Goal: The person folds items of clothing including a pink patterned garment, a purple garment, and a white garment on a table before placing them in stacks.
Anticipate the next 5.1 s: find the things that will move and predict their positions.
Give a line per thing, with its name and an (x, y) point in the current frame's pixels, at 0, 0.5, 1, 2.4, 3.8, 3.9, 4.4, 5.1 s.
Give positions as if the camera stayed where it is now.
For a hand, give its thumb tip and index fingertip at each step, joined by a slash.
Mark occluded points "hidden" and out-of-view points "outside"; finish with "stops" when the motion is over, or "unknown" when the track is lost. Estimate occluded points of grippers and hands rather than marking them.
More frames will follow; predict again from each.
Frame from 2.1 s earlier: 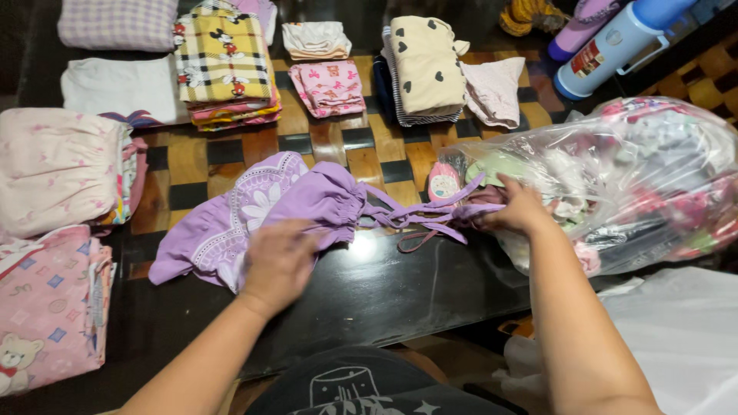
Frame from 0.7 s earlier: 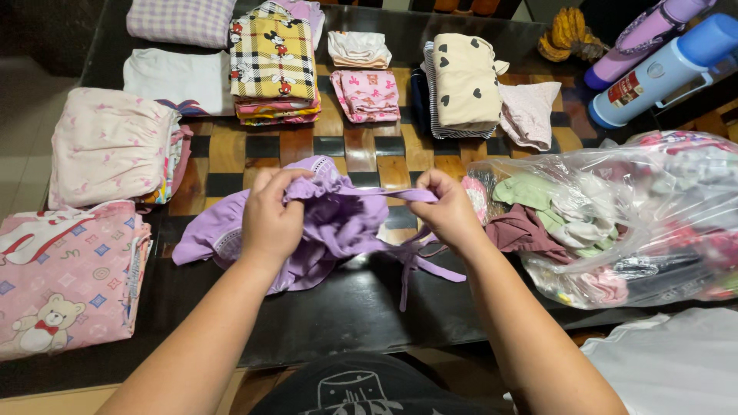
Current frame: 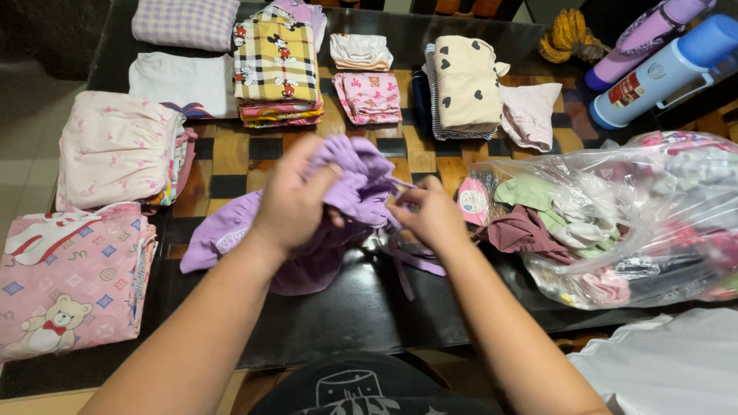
purple dress with white embroidery: (317, 213) (321, 214) (307, 209) (410, 131) (386, 161) (378, 173) (366, 130) (345, 177)
left hand: (332, 168)/(338, 158) (317, 169)/(331, 165) (270, 153)/(286, 144) (297, 11)/outside (412, 128)/outside (429, 118)/(438, 37) (234, 63)/(231, 22) (190, 233)/(195, 211)
right hand: (387, 207)/(403, 198) (441, 176)/(445, 141) (465, 205)/(456, 181) (525, 85)/(537, 42) (449, 76)/(476, 4) (430, 88)/outside (539, 120)/(533, 97) (475, 237)/(458, 217)

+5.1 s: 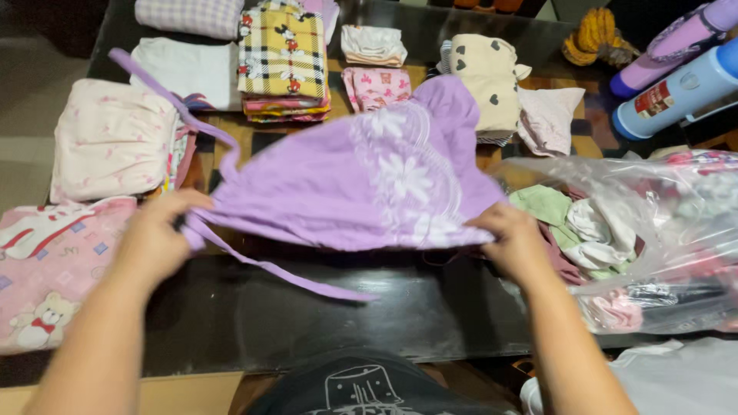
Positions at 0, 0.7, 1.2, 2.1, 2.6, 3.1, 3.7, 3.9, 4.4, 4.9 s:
purple dress with white embroidery: (357, 179) (353, 209) (358, 161) (339, 226) (339, 226) (339, 230) (343, 223) (349, 222) (340, 203) (342, 210)
left hand: (202, 228)/(208, 206) (252, 274)/(257, 260) (211, 156)/(212, 134) (296, 241)/(298, 217) (293, 241)/(271, 206) (310, 246)/(304, 211) (242, 291)/(259, 256) (229, 285)/(246, 258) (229, 235)/(220, 232) (227, 250)/(215, 244)
right hand: (487, 246)/(471, 224) (458, 274)/(440, 250) (503, 159)/(512, 134) (401, 244)/(405, 209) (429, 216)/(446, 194) (368, 232)/(369, 202) (433, 311)/(426, 276) (458, 306)/(440, 278) (466, 217)/(467, 211) (456, 217)/(463, 216)

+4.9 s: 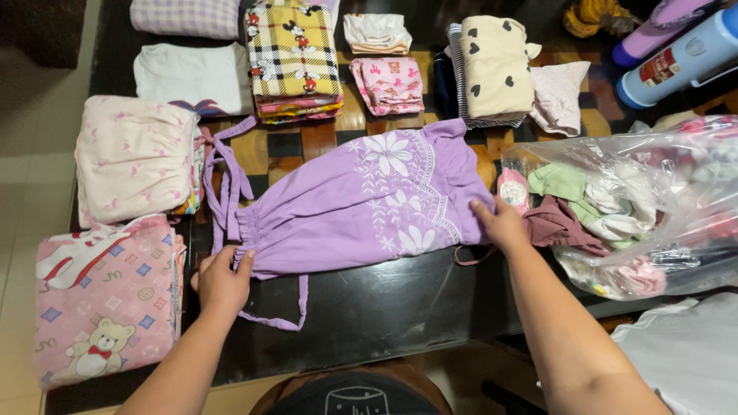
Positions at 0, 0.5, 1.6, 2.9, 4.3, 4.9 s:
purple dress with white embroidery: (363, 204) (367, 210) (379, 210) (378, 228) (366, 245) (366, 244)
left hand: (253, 254)/(239, 250) (258, 256)/(248, 246) (303, 248)/(300, 218) (252, 225)/(259, 206) (358, 269)/(348, 222) (354, 270)/(344, 223)
right hand: (476, 202)/(482, 200) (490, 218)/(500, 218) (449, 220)/(451, 195) (491, 169)/(488, 155) (485, 201)/(488, 195) (423, 216)/(431, 189)

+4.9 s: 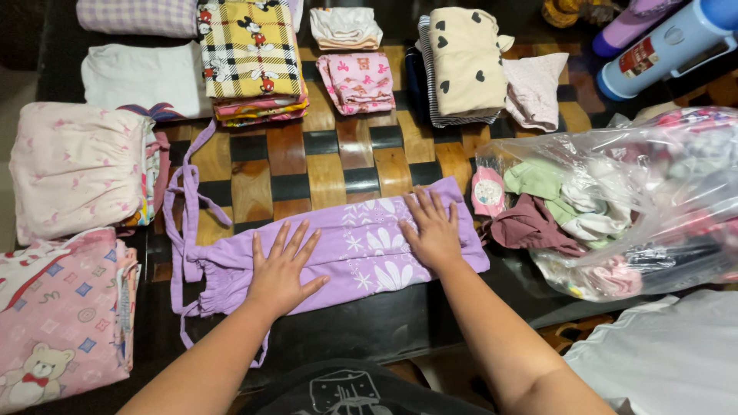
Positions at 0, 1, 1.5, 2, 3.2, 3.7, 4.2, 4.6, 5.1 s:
purple dress with white embroidery: (340, 254) (433, 225) (359, 245) (355, 234) (392, 188) (339, 223) (341, 216) (321, 224) (311, 229)
left hand: (327, 280)/(317, 232) (347, 224)/(352, 212) (316, 228)/(321, 217) (363, 245)/(358, 207) (276, 213)/(302, 214) (281, 253)/(244, 210) (361, 242)/(350, 205) (336, 257)/(330, 216) (259, 204)/(262, 192)
right hand: (400, 223)/(408, 195) (505, 186)/(493, 166) (370, 227)/(373, 198) (371, 232)/(375, 202) (336, 222)/(346, 170) (421, 244)/(420, 190) (422, 198)/(391, 169) (479, 191)/(467, 176) (309, 222)/(292, 172)

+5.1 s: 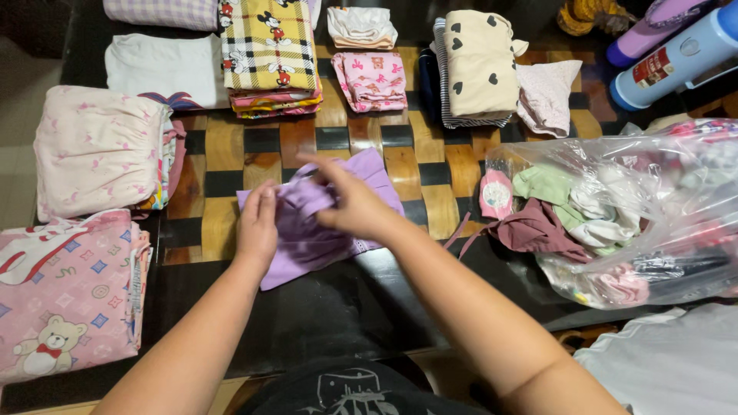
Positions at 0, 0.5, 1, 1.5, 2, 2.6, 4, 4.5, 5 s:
purple dress with white embroidery: (321, 219) (329, 219) (335, 215) (337, 223) (312, 225) (312, 228) (314, 228) (318, 221) (322, 221)
left hand: (271, 192)/(274, 182) (345, 255)/(327, 199) (341, 258)/(312, 192) (341, 276)/(305, 202) (251, 259)/(218, 212) (248, 259)/(250, 212) (280, 268)/(219, 193) (259, 258)/(269, 219) (307, 259)/(328, 214)
right hand: (321, 211)/(307, 161) (378, 214)/(397, 199) (370, 208)/(389, 181) (348, 208)/(358, 190) (264, 209)/(266, 188) (284, 233)/(296, 178) (302, 235)/(302, 183) (310, 229)/(325, 194) (383, 222)/(398, 209)

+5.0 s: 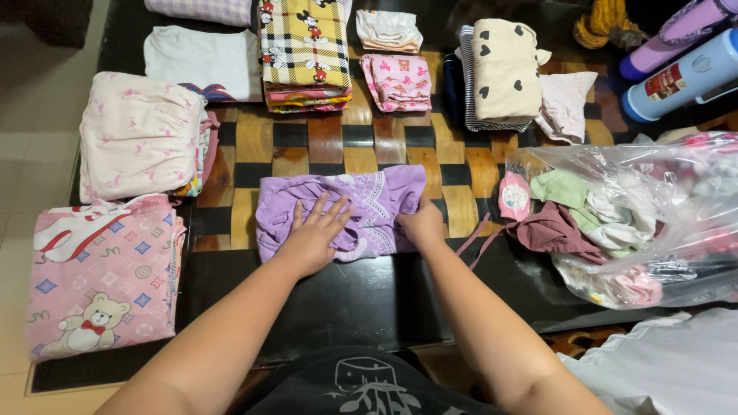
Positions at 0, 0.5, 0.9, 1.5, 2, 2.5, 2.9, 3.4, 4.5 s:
purple dress with white embroidery: (343, 214) (396, 218) (372, 219) (368, 221) (390, 222) (392, 227) (379, 223) (376, 225) (344, 226)
left hand: (329, 252)/(351, 208) (401, 257)/(407, 216) (343, 212)/(315, 194) (339, 231)/(335, 192) (325, 220)/(311, 190) (337, 202)/(334, 192) (309, 197)/(305, 186) (362, 249)/(353, 203) (311, 204)/(294, 198)
right hand: (400, 217)/(415, 204) (451, 198)/(441, 191) (356, 230)/(381, 184) (370, 232)/(373, 200) (501, 208)/(506, 200) (379, 230)/(388, 220) (360, 215)/(356, 209) (356, 217)/(359, 208) (330, 224)/(336, 190)

